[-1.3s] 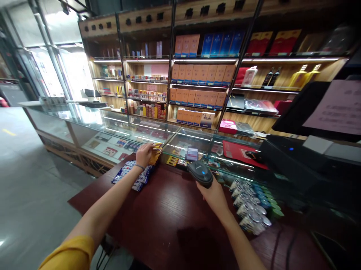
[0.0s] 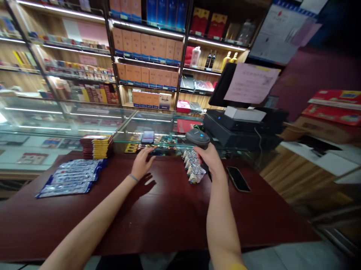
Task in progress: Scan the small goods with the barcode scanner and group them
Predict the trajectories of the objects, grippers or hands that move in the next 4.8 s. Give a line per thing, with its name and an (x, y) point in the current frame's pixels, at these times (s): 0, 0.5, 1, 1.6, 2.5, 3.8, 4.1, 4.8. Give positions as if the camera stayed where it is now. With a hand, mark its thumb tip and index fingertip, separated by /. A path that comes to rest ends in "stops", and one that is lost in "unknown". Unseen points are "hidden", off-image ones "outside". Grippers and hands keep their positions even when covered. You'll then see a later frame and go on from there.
gray barcode scanner: (199, 140) (229, 143) (221, 142) (164, 152) (144, 169) (157, 161) (187, 150) (227, 158)
small gold bottle with silver cap: (192, 178) (192, 178) (187, 173) (133, 160) hidden (121, 151) stops
left hand: (154, 158)/(151, 152) (197, 180)/(194, 168) (190, 173)/(188, 165) (130, 155)/(133, 152) unknown
right hand: (193, 147)/(197, 148) (222, 149)/(227, 155) (215, 148)/(220, 153) (162, 162)/(164, 153) (146, 179)/(147, 168) (155, 169)/(159, 161) (180, 157)/(183, 155) (219, 161)/(221, 166)

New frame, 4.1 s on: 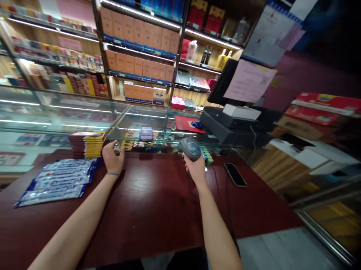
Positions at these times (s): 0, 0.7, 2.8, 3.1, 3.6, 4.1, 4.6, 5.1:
gray barcode scanner: (191, 149) (230, 156) (151, 179) (152, 178) (153, 175) (156, 173) (157, 173) (159, 170)
small gold bottle with silver cap: (191, 167) (192, 164) hidden (127, 160) (108, 156) (112, 153) stops
left hand: (125, 147)/(117, 141) (195, 168)/(194, 157) unknown
right hand: (184, 155)/(186, 153) (223, 159)/(224, 164) (153, 188)/(152, 178) (154, 187)/(153, 175) (156, 184)/(154, 176) (158, 182)/(156, 174) (159, 182)/(157, 171) (160, 179)/(159, 169)

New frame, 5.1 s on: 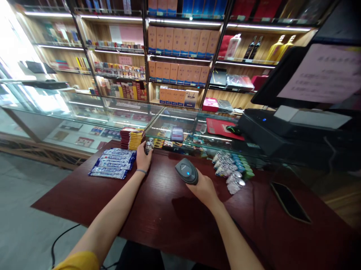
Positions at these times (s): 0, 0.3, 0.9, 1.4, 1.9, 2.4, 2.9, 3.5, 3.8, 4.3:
gray barcode scanner: (187, 172) (206, 163) (273, 168) (277, 169) (255, 164) (186, 176) (181, 179) (186, 176) (187, 174) (190, 174)
small gold bottle with silver cap: (220, 170) (220, 170) (220, 170) (221, 169) (180, 160) (163, 157) (164, 157) (152, 150) (145, 152) (146, 151)
left hand: (151, 149)/(146, 141) (164, 151)/(161, 143) (222, 173)/(220, 160) (227, 176)/(225, 166) (180, 159)/(178, 152) (162, 153)/(163, 148) (162, 153)/(164, 148) (158, 152)/(152, 145) (149, 153)/(145, 147) (150, 154)/(144, 146)
right hand: (188, 181)/(187, 170) (204, 172)/(206, 161) (263, 172)/(265, 171) (265, 172)/(268, 172) (244, 167)/(248, 166) (188, 185)/(190, 169) (185, 188)/(186, 180) (186, 184)/(189, 174) (188, 182)/(190, 174) (191, 182)/(193, 173)

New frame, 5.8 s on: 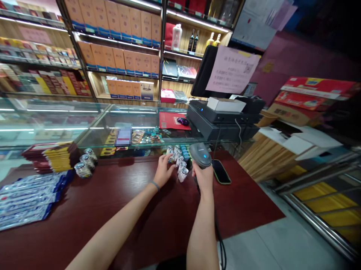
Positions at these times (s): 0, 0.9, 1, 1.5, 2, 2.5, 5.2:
gray barcode scanner: (201, 156) (188, 156) (181, 158) (136, 180) (130, 188) (135, 182) (198, 156)
small gold bottle with silver cap: (171, 157) (144, 167) (133, 168) (105, 170) (105, 170) (77, 170) (78, 179)
left hand: (173, 165)/(172, 154) (145, 170)/(143, 159) (133, 171)/(129, 159) (99, 168)/(104, 161) (99, 169)/(104, 161) (82, 173)/(73, 167) (167, 155)/(164, 148)
right hand: (194, 161)/(195, 166) (180, 161)/(183, 158) (172, 163)/(178, 158) (138, 190)/(139, 173) (133, 197)/(134, 184) (136, 192)/(137, 180) (190, 161)/(190, 161)

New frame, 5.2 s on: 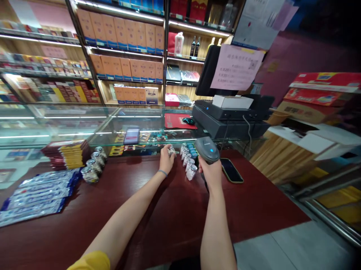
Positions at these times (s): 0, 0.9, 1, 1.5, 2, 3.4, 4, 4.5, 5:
gray barcode scanner: (207, 151) (147, 177) (145, 181) (145, 179) (147, 176) (172, 160) (218, 154) (215, 154) (180, 157)
small gold bottle with silver cap: (171, 151) (115, 166) (114, 166) (114, 165) (78, 179) (83, 185) stops
small pink bottle with silver cap: (191, 173) (191, 173) (191, 173) (191, 173) (191, 173) hidden (191, 169) (188, 169) (133, 165)
left hand: (174, 153)/(171, 145) (112, 165)/(114, 157) (111, 165)/(113, 157) (110, 162)/(112, 156) (86, 181)/(72, 175) (134, 172)/(125, 162) (195, 175)/(190, 161) (190, 174)/(186, 162) (130, 164)/(131, 157)
right hand: (198, 155)/(199, 156) (151, 190)/(149, 170) (149, 193)/(146, 176) (149, 191)/(149, 179) (149, 187)/(150, 177) (170, 170)/(170, 157) (209, 159)/(211, 164) (207, 159)/(210, 164) (176, 166)/(180, 155)

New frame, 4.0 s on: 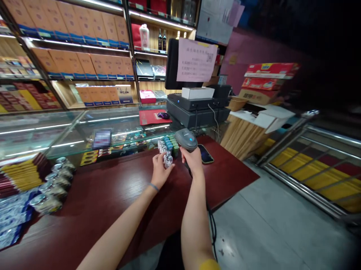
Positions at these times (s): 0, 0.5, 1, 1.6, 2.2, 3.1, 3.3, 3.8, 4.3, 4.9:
gray barcode scanner: (187, 141) (185, 142) (154, 150) (122, 184) (127, 175) (132, 170) (132, 171) (133, 167) (158, 149) (187, 142)
small pink bottle with silver cap: (168, 160) (166, 161) (106, 169) (92, 173) (89, 169) (85, 164) (85, 160) stops
left hand: (173, 165)/(166, 153) (168, 165)/(163, 155) (103, 169)/(104, 161) (88, 171)/(92, 165) unknown
right hand: (180, 147)/(182, 151) (178, 148)/(181, 152) (150, 160)/(154, 149) (125, 194)/(125, 184) (130, 186)/(130, 176) (133, 180)/(133, 171) (133, 181)/(133, 170) (134, 178)/(135, 169) (154, 157)/(155, 152) (180, 147)/(183, 152)

